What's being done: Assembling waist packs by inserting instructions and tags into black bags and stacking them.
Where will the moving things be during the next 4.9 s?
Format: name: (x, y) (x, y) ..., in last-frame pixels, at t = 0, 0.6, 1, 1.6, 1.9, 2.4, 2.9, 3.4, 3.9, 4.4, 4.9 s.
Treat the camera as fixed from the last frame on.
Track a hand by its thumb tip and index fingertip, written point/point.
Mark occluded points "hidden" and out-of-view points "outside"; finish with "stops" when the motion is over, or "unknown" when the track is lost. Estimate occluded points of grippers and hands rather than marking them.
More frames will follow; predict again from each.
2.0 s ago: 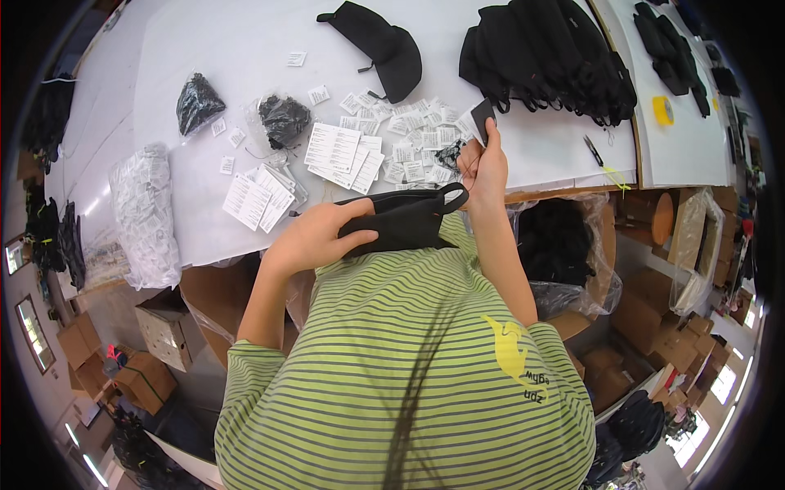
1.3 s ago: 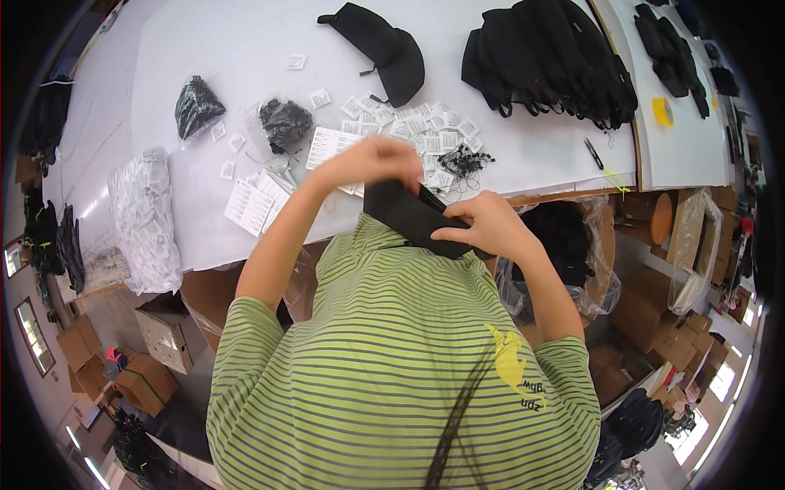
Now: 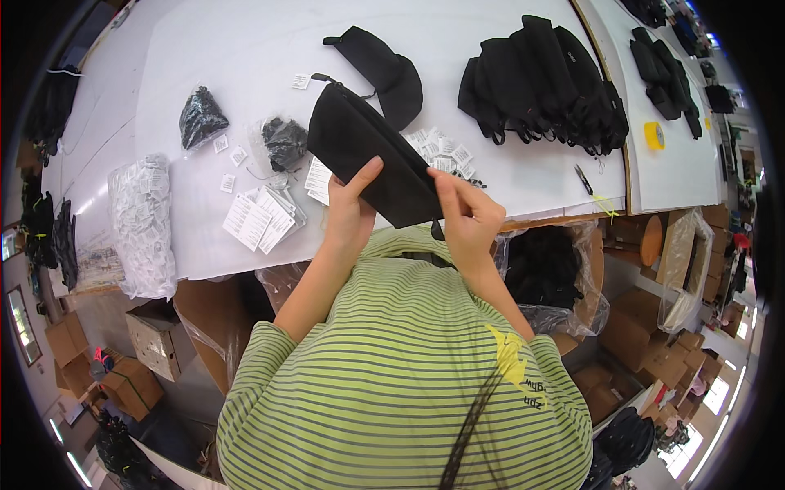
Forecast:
black zippered pouch: (372, 153) (419, 205) (382, 167) (406, 172) (400, 206) (522, 155) (500, 175) stops
black and white hang tag: hidden hidden hidden hidden hidden hidden (331, 168) (340, 174) (363, 177) (368, 186) (377, 195)
left hand: (376, 161)/(370, 145) (428, 208)/(427, 183) (378, 157)/(389, 147) (361, 169)/(355, 154) (354, 186)/(355, 165) (346, 189)/(321, 170) (340, 183)/(317, 165) (335, 179)/(325, 177) (381, 188)/(354, 166) (383, 197)/(361, 178) (390, 204)/(382, 193)
right hand: (437, 182)/(435, 176) (465, 146)/(469, 131) (429, 215)/(436, 205) (433, 215)/(432, 177) (452, 215)/(456, 175) (533, 195)/(535, 178) (428, 215)/(427, 205) (429, 204)/(435, 203) (448, 170)/(449, 166) (423, 205)/(426, 203) (410, 205)/(413, 203)

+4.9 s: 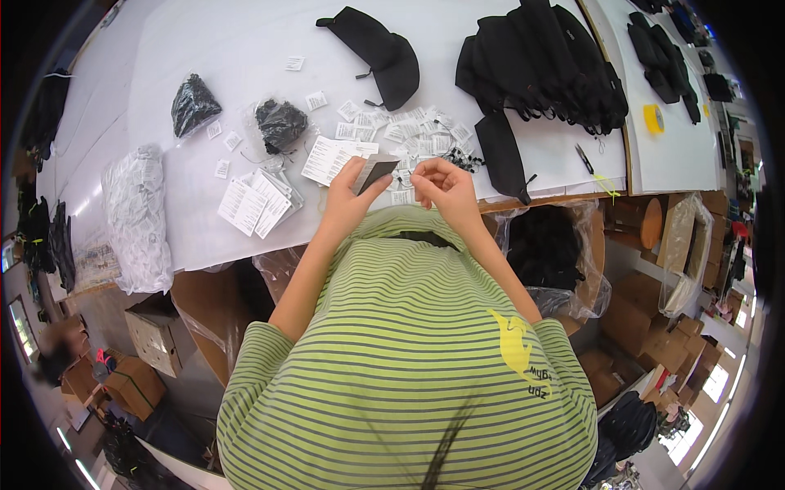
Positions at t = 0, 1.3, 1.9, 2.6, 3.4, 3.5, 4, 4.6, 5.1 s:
black zippered pouch: (399, 75) (399, 75) (401, 79) (416, 122) (405, 115) (403, 121) (392, 148) (382, 156) (380, 157)
black and white hang tag: (375, 173) (402, 195) (435, 174) (438, 182) (444, 193) (440, 189) (384, 185) (400, 215) (395, 224)
left hand: (389, 181)/(381, 170) (406, 174)/(408, 175) (388, 66)/(363, 58) (382, 136)/(394, 109) (418, 163)/(420, 154) (411, 166)/(408, 155) (382, 172)/(379, 166) (381, 185)/(386, 182) (374, 187)/(382, 193)
right hand: (410, 182)/(413, 179) (420, 168)/(424, 166) (445, 186)/(447, 186) (452, 184)/(454, 186) (450, 190)/(454, 188) (445, 185)/(450, 183) (420, 178)/(423, 170) (399, 186)/(398, 179) (380, 215)/(385, 207)

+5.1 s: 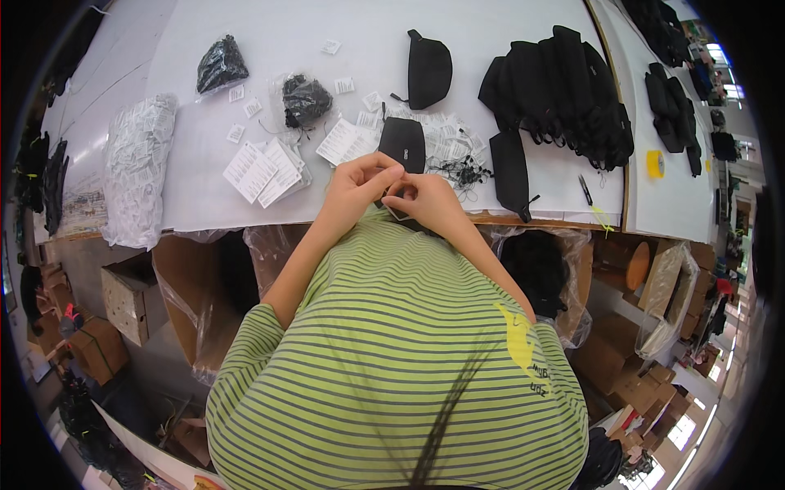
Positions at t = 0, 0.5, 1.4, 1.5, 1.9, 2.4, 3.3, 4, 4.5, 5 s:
black zippered pouch: (404, 145) (405, 147) (408, 141) (409, 140) (408, 140) (407, 138) (436, 151) (428, 175) (426, 184) (432, 201)
black and white hang tag: (402, 216) (408, 210) (420, 199) (420, 200) (420, 199) (422, 199) hidden hidden hidden (475, 225)
left hand: (396, 168)/(402, 176) (389, 159)/(392, 172) (404, 173)/(404, 183) (405, 175)/(405, 184) (408, 174)/(409, 183) (410, 174)/(405, 180) (421, 172)/(426, 150) (400, 197)/(418, 188) (397, 212)/(409, 201) (391, 213)/(391, 197)
right hand: (389, 204)/(395, 197) (388, 197)/(398, 193) (411, 164)/(417, 153) (411, 163)/(417, 154) (413, 158)/(420, 153) (412, 158)/(416, 157) (457, 162)/(464, 162) (449, 193)/(455, 189) (440, 199)/(446, 197) (451, 226)/(447, 179)

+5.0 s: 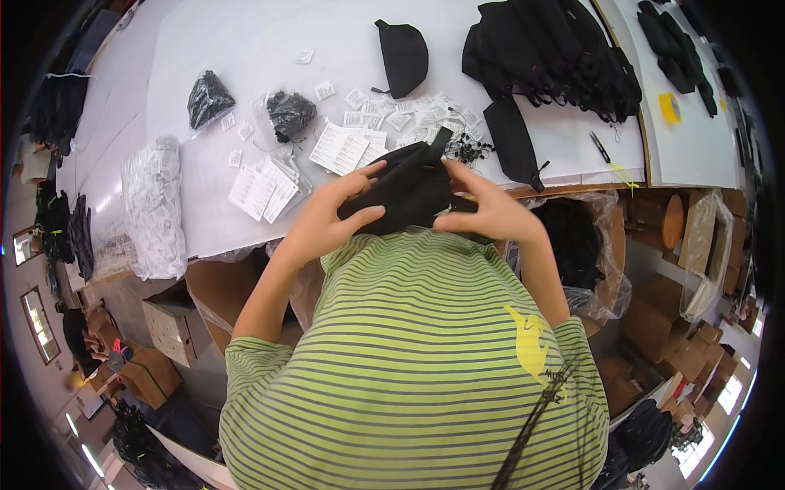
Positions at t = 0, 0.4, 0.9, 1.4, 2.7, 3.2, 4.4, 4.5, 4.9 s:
black zippered pouch: (402, 191) (373, 193) (415, 203) (424, 175) (422, 144) (379, 122) (376, 147) (357, 137) (352, 140)
black and white hang tag: (464, 206) (493, 203) (498, 99) (439, 116) (424, 140) hidden hidden hidden hidden
left hand: (375, 209)/(375, 192) (355, 202)/(343, 194) (398, 226)/(398, 211) (403, 195)/(398, 180) (402, 125)/(400, 105) (379, 122)/(374, 108) (373, 133)/(388, 128) (352, 122)/(369, 118) (347, 126)/(363, 122)
right hand: (435, 212)/(426, 163) (490, 204)/(487, 190) (513, 111)/(497, 119) (458, 124)/(463, 137) (444, 168)/(453, 163) (461, 130)/(441, 140) (424, 146)/(425, 141) (417, 178)/(416, 175) (397, 189)/(396, 184)

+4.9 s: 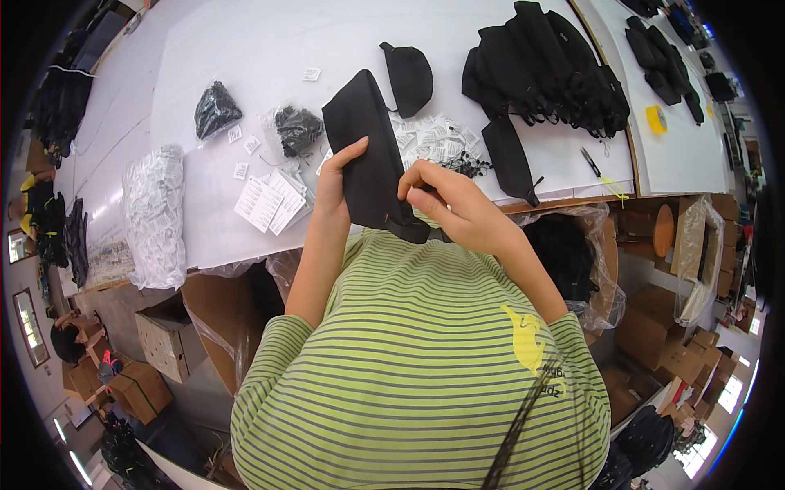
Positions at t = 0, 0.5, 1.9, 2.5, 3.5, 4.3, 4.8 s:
black zippered pouch: (368, 152) (369, 153) (522, 151) (524, 161) stops
black and white hang tag: hidden hidden (344, 162) (350, 176) (367, 171) (369, 171) (376, 185)
left hand: (361, 140)/(375, 137) (362, 140)/(376, 138) (344, 172)/(325, 158) (339, 172)/(329, 174) (380, 172)/(367, 160) (378, 165)/(376, 154) (376, 161)/(383, 161)
right hand: (411, 197)/(411, 193) (406, 207)/(412, 202) (523, 166)/(532, 160) (417, 183)/(423, 181) (411, 147)/(415, 143) (391, 155)/(396, 154) (398, 163)/(399, 156)

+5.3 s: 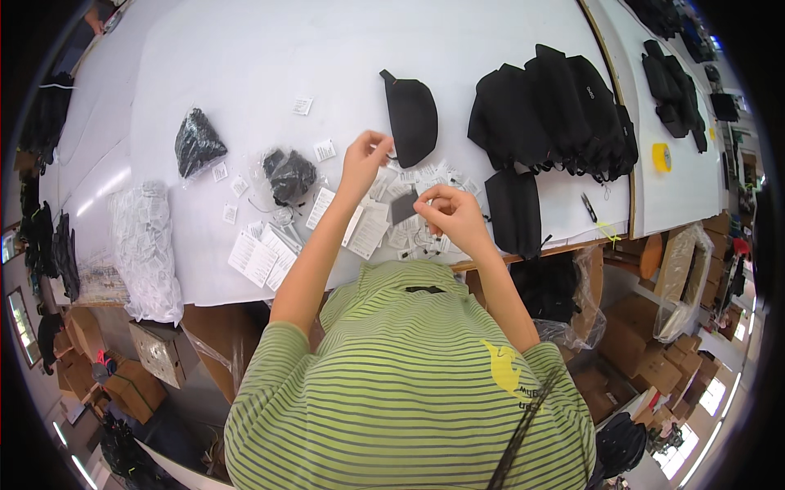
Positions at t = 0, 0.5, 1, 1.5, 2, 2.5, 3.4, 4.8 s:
black zippered pouch: (412, 120) (412, 120) (412, 120) (412, 120) (424, 134) (425, 184) (413, 207) (409, 216)
black and white hang tag: (404, 207) (421, 205) (417, 207) (416, 207) (438, 192) (413, 219) hidden (401, 262)
left hand: (396, 144)/(393, 147) (372, 102)/(368, 101) (397, 109)/(384, 109) (377, 99)/(378, 102) (417, 89)/(421, 87) (417, 200)/(418, 190) (397, 229)/(397, 222) (400, 243)/(400, 236)
right hand: (416, 208)/(417, 209) (429, 207)/(431, 210) (426, 211)/(428, 212) (426, 211)/(427, 214) (448, 196)/(451, 195) (433, 213)/(435, 205) (414, 243)/(418, 234) (412, 247)/(410, 242)

